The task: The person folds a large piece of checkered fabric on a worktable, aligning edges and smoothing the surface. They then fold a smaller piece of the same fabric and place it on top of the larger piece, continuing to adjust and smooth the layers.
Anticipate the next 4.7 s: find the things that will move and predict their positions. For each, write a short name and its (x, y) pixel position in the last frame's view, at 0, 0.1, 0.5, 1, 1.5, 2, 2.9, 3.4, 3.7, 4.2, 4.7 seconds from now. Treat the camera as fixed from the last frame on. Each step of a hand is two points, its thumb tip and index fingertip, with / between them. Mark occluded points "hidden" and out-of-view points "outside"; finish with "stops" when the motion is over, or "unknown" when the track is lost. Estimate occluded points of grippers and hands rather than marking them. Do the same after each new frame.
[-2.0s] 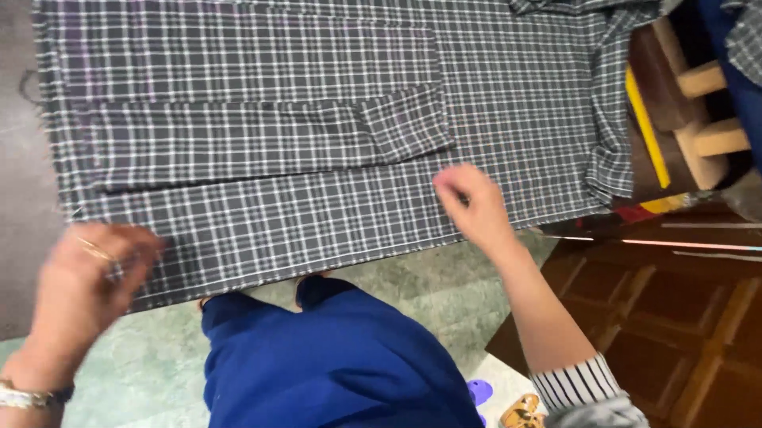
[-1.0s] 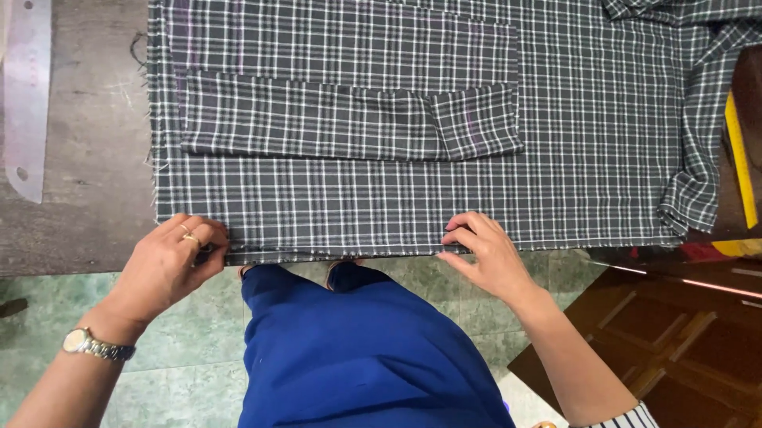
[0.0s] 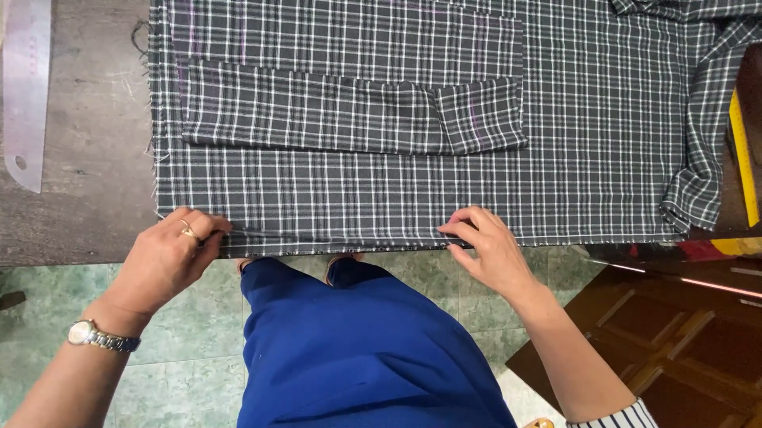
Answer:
left hand: (215, 233)/(222, 230) (216, 239)/(227, 229) (223, 248)/(240, 233) (224, 249)/(240, 237) (237, 251)/(241, 236) (233, 245)/(237, 244) (242, 248)/(242, 241) (237, 232)/(238, 232) (238, 221)/(235, 225) (239, 224)/(229, 225) (238, 229)/(227, 226)
right hand: (450, 244)/(441, 229) (450, 245)/(438, 229) (450, 247)/(435, 234) (449, 247)/(436, 237) (447, 247)/(435, 237) (446, 247)/(436, 240) (446, 247)/(434, 237) (438, 253)/(436, 235) (437, 249)/(440, 234) (442, 231)/(443, 226) (439, 230)/(443, 226)

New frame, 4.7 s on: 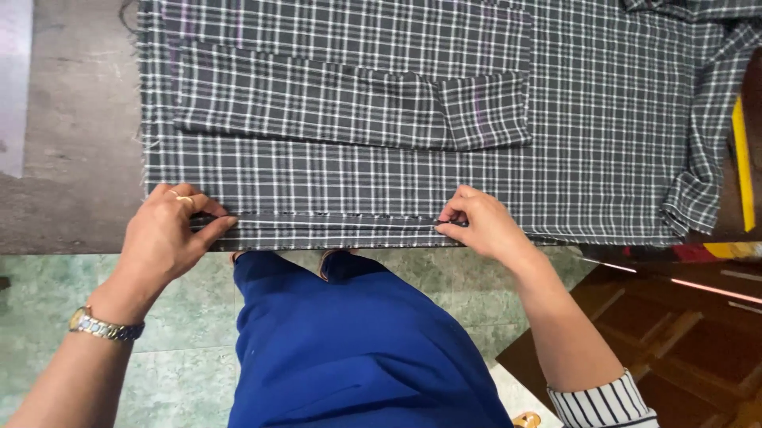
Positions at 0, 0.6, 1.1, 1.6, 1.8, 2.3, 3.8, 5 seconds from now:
left hand: (232, 223)/(221, 220) (229, 225)/(218, 222) (230, 225)/(217, 223) (231, 225)/(216, 220) (231, 226)/(216, 220) (231, 225)/(217, 220) (235, 228)/(224, 217) (225, 195)/(180, 147)
right hand: (439, 229)/(443, 225) (440, 226)/(444, 219) (436, 225)/(446, 224) (437, 225)/(447, 223) (441, 224)/(447, 224) (442, 226)/(447, 225) (449, 232)/(445, 225) (528, 179)/(553, 152)

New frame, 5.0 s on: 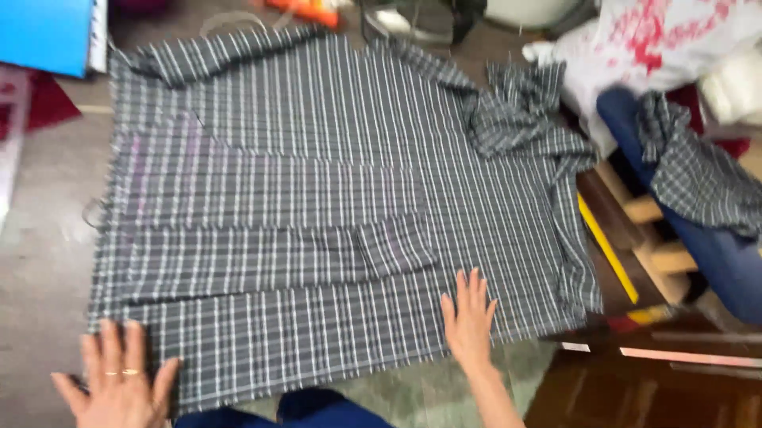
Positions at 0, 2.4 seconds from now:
left hand: (173, 362)/(131, 324) (386, 302)/(388, 281)
right hand: (447, 299)/(462, 273) (657, 311)/(653, 300)

